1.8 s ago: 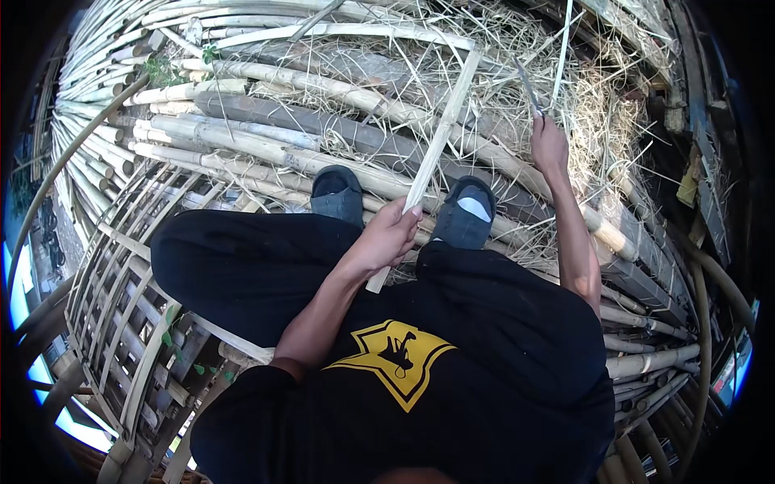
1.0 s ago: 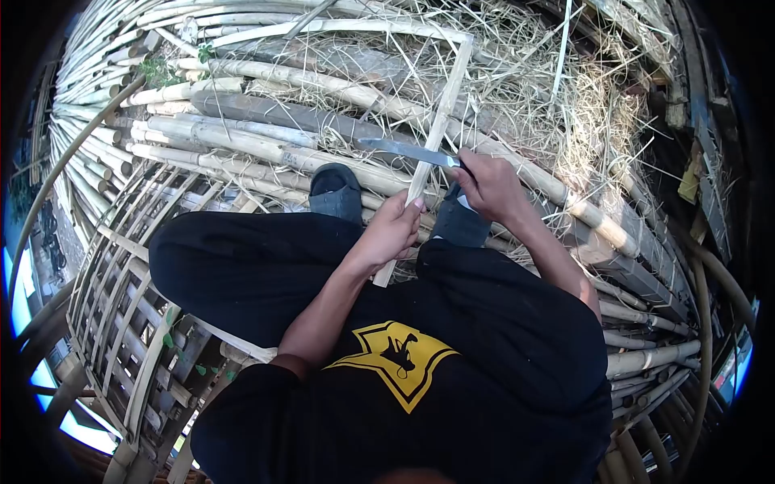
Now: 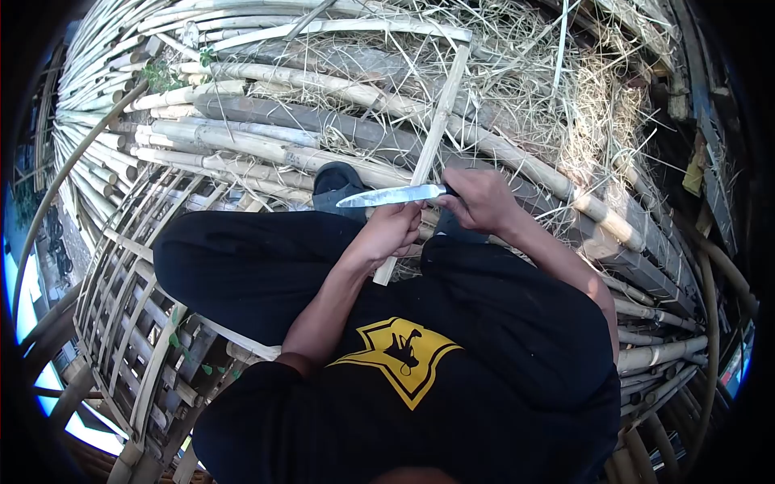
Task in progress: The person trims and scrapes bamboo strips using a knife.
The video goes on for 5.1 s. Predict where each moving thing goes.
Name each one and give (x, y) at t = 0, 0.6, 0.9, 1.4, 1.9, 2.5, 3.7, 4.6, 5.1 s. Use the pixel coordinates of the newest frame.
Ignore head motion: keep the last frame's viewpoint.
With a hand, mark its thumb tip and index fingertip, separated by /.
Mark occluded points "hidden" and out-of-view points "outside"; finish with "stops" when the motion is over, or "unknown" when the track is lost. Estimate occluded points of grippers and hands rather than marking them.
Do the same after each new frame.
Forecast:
flat pale bamboo strip: (425, 162) (422, 152) (424, 154) (426, 156) (431, 160) (424, 160) (418, 146) (437, 161) (428, 150)
knife with black handle: (412, 194) (513, 92) (460, 121) (462, 122) (462, 123) (573, 100) (421, 189) (455, 128) (429, 147)
left hand: (424, 197)/(424, 206) (414, 184)/(423, 206) (418, 189)/(421, 209) (421, 191)/(423, 209) (425, 194)/(426, 209) (419, 190)/(424, 206) (430, 211)/(421, 200) (444, 215)/(440, 208) (441, 209)/(426, 212)
right hand: (440, 190)/(457, 182) (511, 127)/(501, 142) (474, 136)/(486, 148) (476, 134)/(488, 138) (472, 140)/(487, 143) (567, 104)/(564, 119) (438, 202)/(451, 196) (436, 154)/(444, 173) (446, 171)/(460, 177)

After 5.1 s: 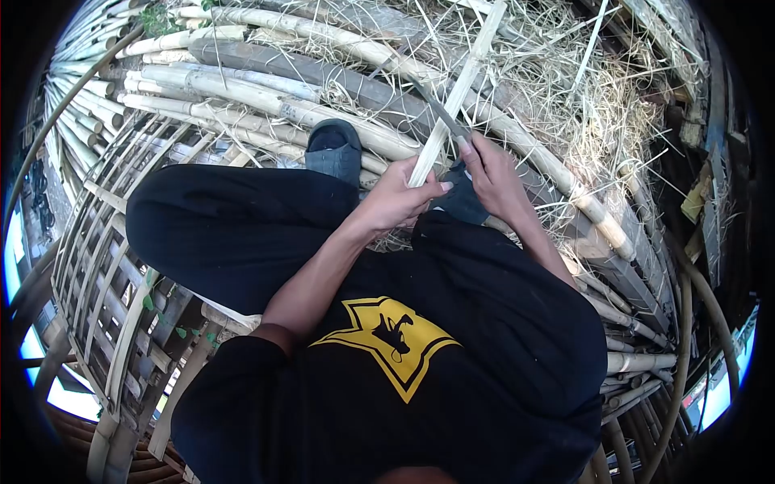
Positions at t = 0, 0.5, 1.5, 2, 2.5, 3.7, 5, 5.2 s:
flat pale bamboo strip: (446, 121) (448, 117) (561, 78) (535, 101) (437, 107) (427, 90) (446, 70) (453, 80)
knife with black handle: (446, 117) (473, 95) (550, 36) (580, 43) (531, 74) (684, 103) (459, 84) (461, 97)
left hand: (450, 186)/(433, 186) (436, 202)/(424, 188) (400, 123)/(438, 129) (455, 179)/(435, 141) (437, 144)/(435, 151) (417, 136)/(409, 142) (452, 101)/(451, 101) (456, 105)/(454, 107)
right hand: (461, 146)/(473, 155) (484, 122)/(494, 125) (536, 73)/(550, 69) (536, 72)/(529, 90) (528, 96)/(504, 110) (671, 108)/(655, 121) (476, 97)/(496, 100) (479, 105)/(498, 109)

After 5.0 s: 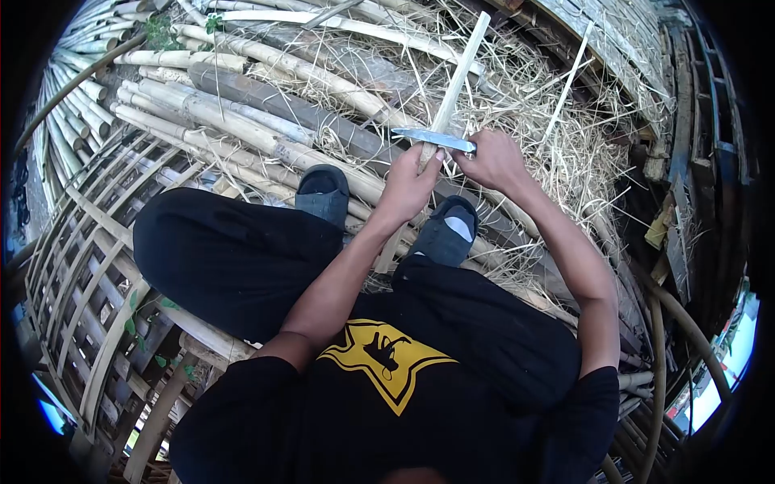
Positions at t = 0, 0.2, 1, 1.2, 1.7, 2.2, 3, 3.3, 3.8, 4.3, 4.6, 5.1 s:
flat pale bamboo strip: (437, 128) (442, 137) (446, 143) (442, 139) (438, 142) (444, 152) (463, 153) (452, 150) (432, 148) (428, 162) (430, 155) (425, 152)
knife with black handle: (446, 140) (446, 151) (471, 133) (439, 145) (561, 109) (474, 120) (525, 95) (492, 103) (449, 134) (475, 103) (573, 111) (441, 126)
left hand: (440, 157)/(438, 156) (444, 160)/(440, 161) (448, 163)/(448, 169) (441, 161)/(432, 165) (441, 164)/(434, 172) (447, 170)/(439, 178) (462, 172)/(456, 183) (456, 162)/(452, 172) (445, 149)/(440, 157) (444, 157)/(439, 163) (445, 155)/(442, 165) (436, 148)/(425, 158)
right hand: (460, 153)/(477, 155) (461, 159)/(477, 163) (490, 152)/(494, 155) (466, 159)/(474, 161) (555, 127)/(555, 142) (498, 135)/(505, 137) (495, 103)/(500, 124) (477, 120)/(484, 143) (472, 153)/(478, 157) (497, 126)/(505, 129) (561, 122)/(565, 143) (472, 138)/(480, 140)

